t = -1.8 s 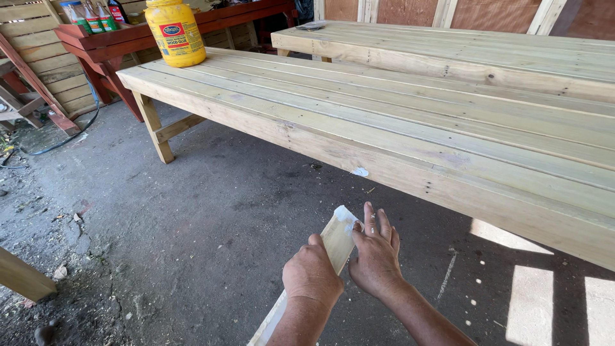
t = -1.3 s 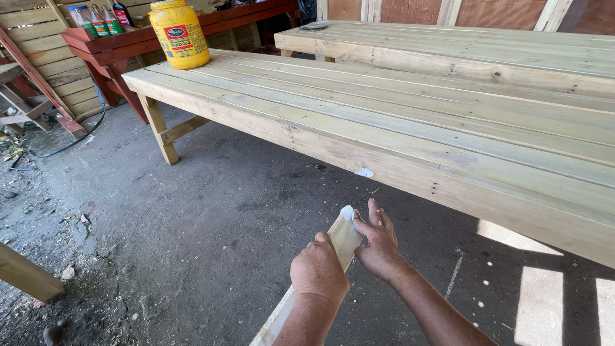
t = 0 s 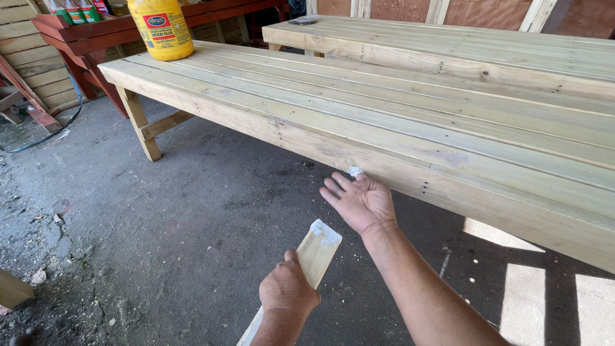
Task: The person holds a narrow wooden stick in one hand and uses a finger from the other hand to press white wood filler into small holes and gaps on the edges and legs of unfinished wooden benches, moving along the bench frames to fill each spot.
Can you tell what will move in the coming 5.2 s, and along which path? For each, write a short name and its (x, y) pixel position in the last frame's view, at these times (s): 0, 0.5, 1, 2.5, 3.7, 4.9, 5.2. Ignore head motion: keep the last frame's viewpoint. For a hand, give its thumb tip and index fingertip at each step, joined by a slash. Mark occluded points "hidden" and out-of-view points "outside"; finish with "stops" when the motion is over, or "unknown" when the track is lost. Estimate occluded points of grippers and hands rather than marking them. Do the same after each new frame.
narrow wooden stick: (315, 256) (309, 255) (310, 256) (305, 254) (308, 258) (299, 261) (298, 260)
left hand: (311, 299)/(289, 263) (309, 300)/(284, 268) (308, 301)/(285, 264) (307, 297)/(280, 263) (308, 301)/(283, 271) (301, 304)/(275, 274) (299, 303)/(275, 273)
right hand: (352, 177)/(344, 161) (330, 215)/(337, 173) (369, 210)/(359, 166) (351, 205)/(344, 164) (373, 216)/(375, 175) (323, 191)/(343, 170) (325, 201)/(344, 182)

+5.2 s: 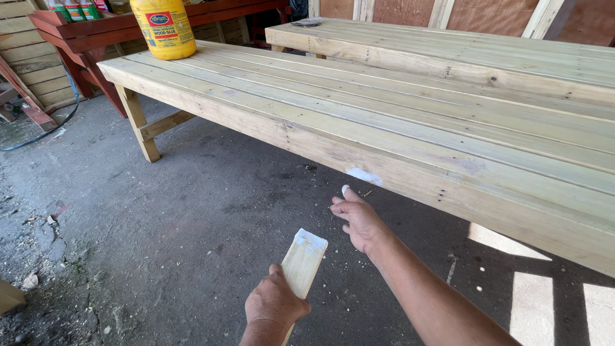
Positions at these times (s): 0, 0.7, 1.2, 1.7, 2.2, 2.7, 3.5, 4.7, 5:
narrow wooden stick: (301, 266) (298, 265) (303, 259) (303, 262) (301, 267) (297, 270) (296, 271) (323, 258) (331, 250)
left hand: (302, 311)/(276, 280) (300, 310)/(274, 278) (303, 303)/(275, 271) (304, 308)/(278, 276) (304, 312)/(277, 283) (301, 314)/(273, 286) (300, 316)/(271, 287) (326, 298)/(298, 267) (337, 289)/(307, 258)
right hand: (330, 207)/(348, 186) (343, 214)/(361, 172) (380, 227)/(379, 183) (370, 223)/(366, 177) (376, 217)/(375, 175) (368, 213)/(362, 172) (374, 214)/(354, 173) (367, 220)/(346, 177) (401, 223)/(387, 173)

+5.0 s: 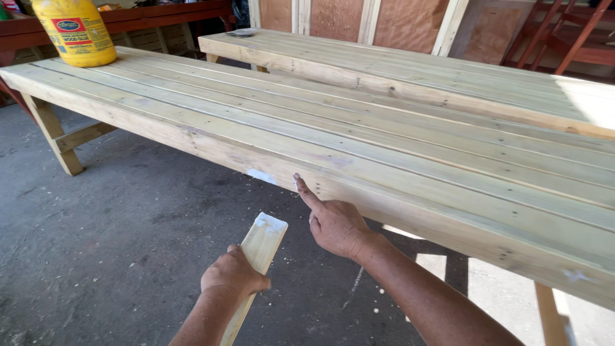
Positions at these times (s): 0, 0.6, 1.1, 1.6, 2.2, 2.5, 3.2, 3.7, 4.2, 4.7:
narrow wooden stick: (258, 250) (265, 226) (251, 232) (193, 248) (151, 255) (159, 280) (84, 239) (57, 156) outside outside
left hand: (263, 287)/(236, 260) (275, 266)/(256, 239) (263, 270)/(225, 246) (212, 286)/(163, 270) (170, 313)/(104, 286) outside/(106, 318) (69, 340)/outside (55, 213)/(1, 177) outside outside
right hand: (314, 218)/(299, 174) (357, 184)/(345, 137) (300, 199)/(282, 173) (222, 222)/(221, 205) (197, 228)/(184, 218) (210, 244)/(195, 244) (188, 205)/(184, 215) (147, 152)/(140, 158) (98, 127)/(91, 123) (81, 102)/(70, 99)

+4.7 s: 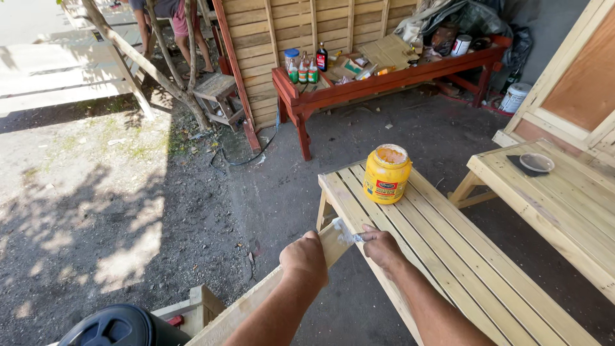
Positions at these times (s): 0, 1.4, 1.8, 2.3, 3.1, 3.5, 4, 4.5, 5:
narrow wooden stick: (269, 286) (254, 197) (268, 184) (284, 169) (290, 141) (293, 132) (288, 128) (284, 133) (292, 158)
left hand: (319, 275)/(308, 246) (294, 194)/(289, 171) (306, 180)/(303, 161) (321, 171)/(320, 148) (322, 153)/(333, 137) (322, 150)/(340, 135) (323, 153)/(342, 140) (320, 160)/(336, 151) (319, 171)/(330, 165)
right hand: (370, 252)/(359, 232) (333, 191)/(332, 180) (340, 176)/(340, 165) (355, 167)/(353, 159) (362, 167)/(361, 159) (366, 172)/(367, 169) (367, 175)/(366, 166) (359, 180)/(360, 165) (348, 200)/(351, 184)

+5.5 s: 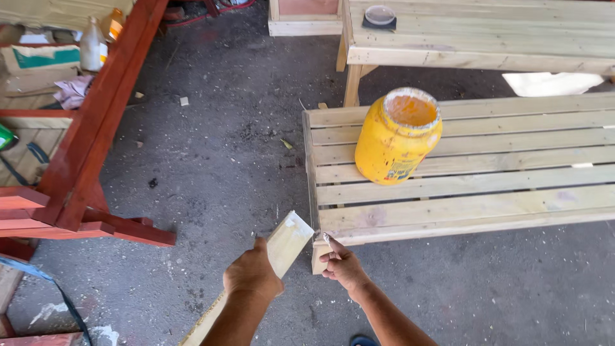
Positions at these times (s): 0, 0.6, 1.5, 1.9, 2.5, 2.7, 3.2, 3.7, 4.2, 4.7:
narrow wooden stick: (283, 250) (276, 263) (283, 258) (283, 258) (286, 257) (288, 258) (278, 260) (281, 261) (282, 259) (276, 263)
left hand: (280, 287)/(259, 250) (275, 303)/(253, 266) (283, 297)/(260, 261) (282, 298)/(258, 261) (285, 297)/(263, 259) (287, 297)/(264, 259) (279, 298)/(254, 263) (282, 301)/(256, 267) (282, 299)/(257, 263) (277, 302)/(253, 267)
right hand: (329, 262)/(327, 235) (322, 261)/(332, 226) (339, 259)/(332, 226) (343, 258)/(327, 222) (346, 255)/(322, 228) (345, 257)/(320, 231) (339, 267)/(323, 229) (339, 275)/(326, 234) (338, 266)/(328, 230) (338, 275)/(321, 237)

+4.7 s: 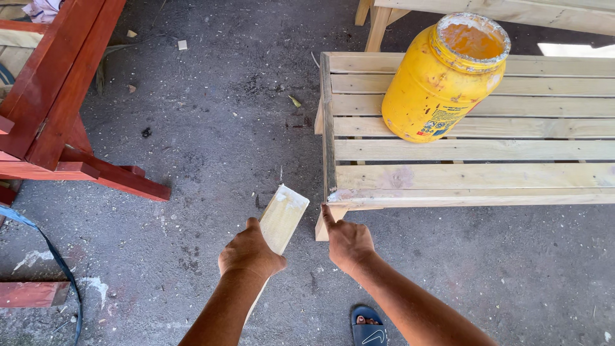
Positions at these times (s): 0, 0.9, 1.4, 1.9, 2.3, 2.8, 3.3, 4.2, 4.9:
narrow wooden stick: (279, 225) (283, 228) (283, 227) (285, 228) (281, 227) (286, 230) (306, 207) (358, 101) (273, 41)
left hand: (278, 266)/(252, 228) (282, 271)/(255, 231) (281, 269)/(255, 229) (283, 270)/(256, 229) (278, 269)/(255, 230) (281, 275)/(259, 235) (314, 250)/(281, 209) (342, 149)/(328, 68) (386, 76)/(380, 64)
right hand: (343, 243)/(327, 202) (344, 241)/(322, 202) (349, 228)/(336, 187) (346, 229)/(330, 186) (341, 246)/(339, 202) (329, 253)/(321, 211) (332, 229)/(323, 219) (408, 95)/(398, 94) (439, 127)/(421, 138)

